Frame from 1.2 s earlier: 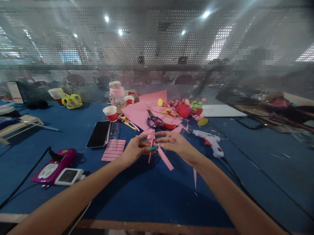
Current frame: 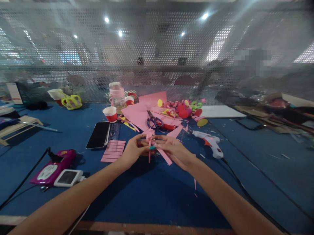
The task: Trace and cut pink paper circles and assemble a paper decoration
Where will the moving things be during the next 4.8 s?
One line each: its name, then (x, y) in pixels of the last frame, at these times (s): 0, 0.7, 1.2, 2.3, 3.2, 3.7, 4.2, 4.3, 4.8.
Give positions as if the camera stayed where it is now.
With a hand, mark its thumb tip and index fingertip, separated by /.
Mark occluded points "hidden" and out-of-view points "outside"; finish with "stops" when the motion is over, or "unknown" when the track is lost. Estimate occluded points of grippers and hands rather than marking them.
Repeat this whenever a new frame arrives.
left hand: (155, 146)/(150, 137) (156, 156)/(153, 136) (152, 142)/(154, 140) (151, 141)/(152, 142) (155, 144)/(156, 142) (152, 144)/(150, 138) (152, 148)/(146, 133) (153, 148)/(147, 133) (157, 153)/(153, 135)
right hand: (155, 145)/(151, 137) (151, 146)/(153, 138) (149, 148)/(155, 131) (149, 148)/(151, 133) (151, 149)/(153, 133) (161, 141)/(157, 139) (169, 139)/(162, 151) (175, 129)/(169, 143) (160, 152)/(159, 140)

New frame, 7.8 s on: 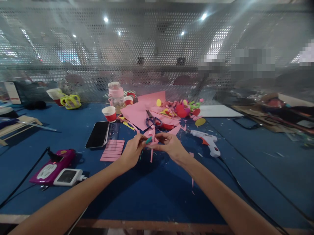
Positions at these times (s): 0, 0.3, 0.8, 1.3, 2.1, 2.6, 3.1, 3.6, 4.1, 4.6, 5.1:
pink paper flower on a stem with trailing strip: (153, 141) (153, 140) (153, 140) (152, 141) (148, 137) (145, 137) stops
white hot glue gun with orange trigger: (208, 139) (208, 139) (208, 139) (208, 139) (208, 139) (206, 137) (191, 135) (168, 132) (165, 132) stops
left hand: (146, 139)/(147, 142) (154, 149)/(150, 150) (156, 155)/(152, 144) (154, 156)/(153, 151) (151, 148)/(148, 147) (150, 143)/(146, 141) (148, 139)/(144, 138) stops
right hand: (152, 148)/(153, 139) (152, 146)/(153, 137) (152, 143)/(154, 137) (150, 145)/(152, 137) (158, 139)/(156, 133) (196, 138)/(216, 136) unknown

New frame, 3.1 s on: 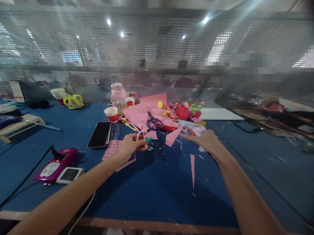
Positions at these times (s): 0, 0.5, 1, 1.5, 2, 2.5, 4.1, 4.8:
white hot glue gun with orange trigger: (192, 137) (170, 133) (167, 133) (167, 134) (167, 134) (167, 134) (198, 132) (200, 139)
left hand: (150, 140)/(145, 139) (150, 139)/(146, 139) (150, 141)/(146, 140) (150, 141)/(146, 140) (150, 141)/(146, 140) (150, 140)/(146, 139) (151, 143)/(146, 140) (151, 144)/(139, 137)

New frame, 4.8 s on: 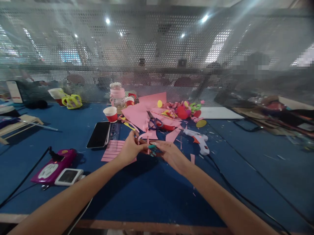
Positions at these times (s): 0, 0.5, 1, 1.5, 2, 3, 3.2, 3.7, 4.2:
pink paper flower on a stem with trailing strip: (148, 139) (150, 140) (152, 140) (152, 141) (152, 142) stops
left hand: (151, 144)/(139, 137) (154, 153)/(145, 136) (147, 139)/(145, 144) (146, 140)/(144, 142) (146, 141)/(142, 138) (149, 145)/(146, 147) stops
right hand: (155, 143)/(147, 143) (149, 146)/(146, 145) (149, 147)/(148, 145) (149, 149)/(149, 148) (149, 151)/(149, 149) (150, 154)/(152, 150) stops

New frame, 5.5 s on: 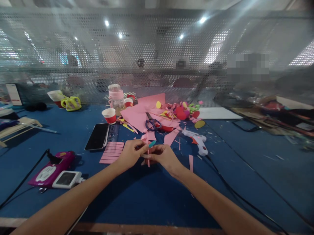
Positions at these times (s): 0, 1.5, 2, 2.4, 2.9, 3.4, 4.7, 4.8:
left hand: (149, 145)/(147, 153) (149, 144)/(146, 148) (153, 148)/(151, 143) (154, 146)/(151, 147) (155, 150)/(154, 146) (153, 149)/(153, 149) (153, 148)/(148, 149) (152, 144)/(148, 147)

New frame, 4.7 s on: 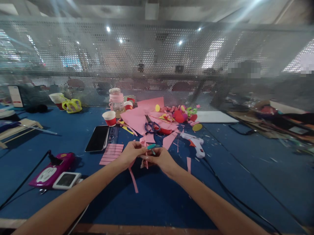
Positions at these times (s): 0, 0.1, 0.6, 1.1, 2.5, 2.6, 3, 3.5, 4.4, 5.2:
pink paper flower on a stem with trailing strip: (145, 146) (146, 146) (151, 140) (151, 139) (146, 144) (146, 143) (146, 142) (147, 142) (151, 140) (146, 141)
left hand: (152, 149)/(147, 151) (151, 145)/(147, 148) (144, 140)/(145, 141) (145, 139)/(141, 147) (144, 142)/(143, 147) (144, 142)/(142, 147) (144, 142)/(143, 148) (141, 138)/(142, 145) (143, 141)/(143, 143) (149, 148)/(144, 139)
right hand: (145, 158)/(141, 156) (145, 157)/(141, 154) (149, 148)/(147, 148) (149, 148)/(150, 147) (143, 157)/(144, 156) (143, 157)/(145, 156) (144, 157)/(144, 155) (145, 154)/(144, 152) (150, 149)/(149, 146) (146, 151)/(147, 149)

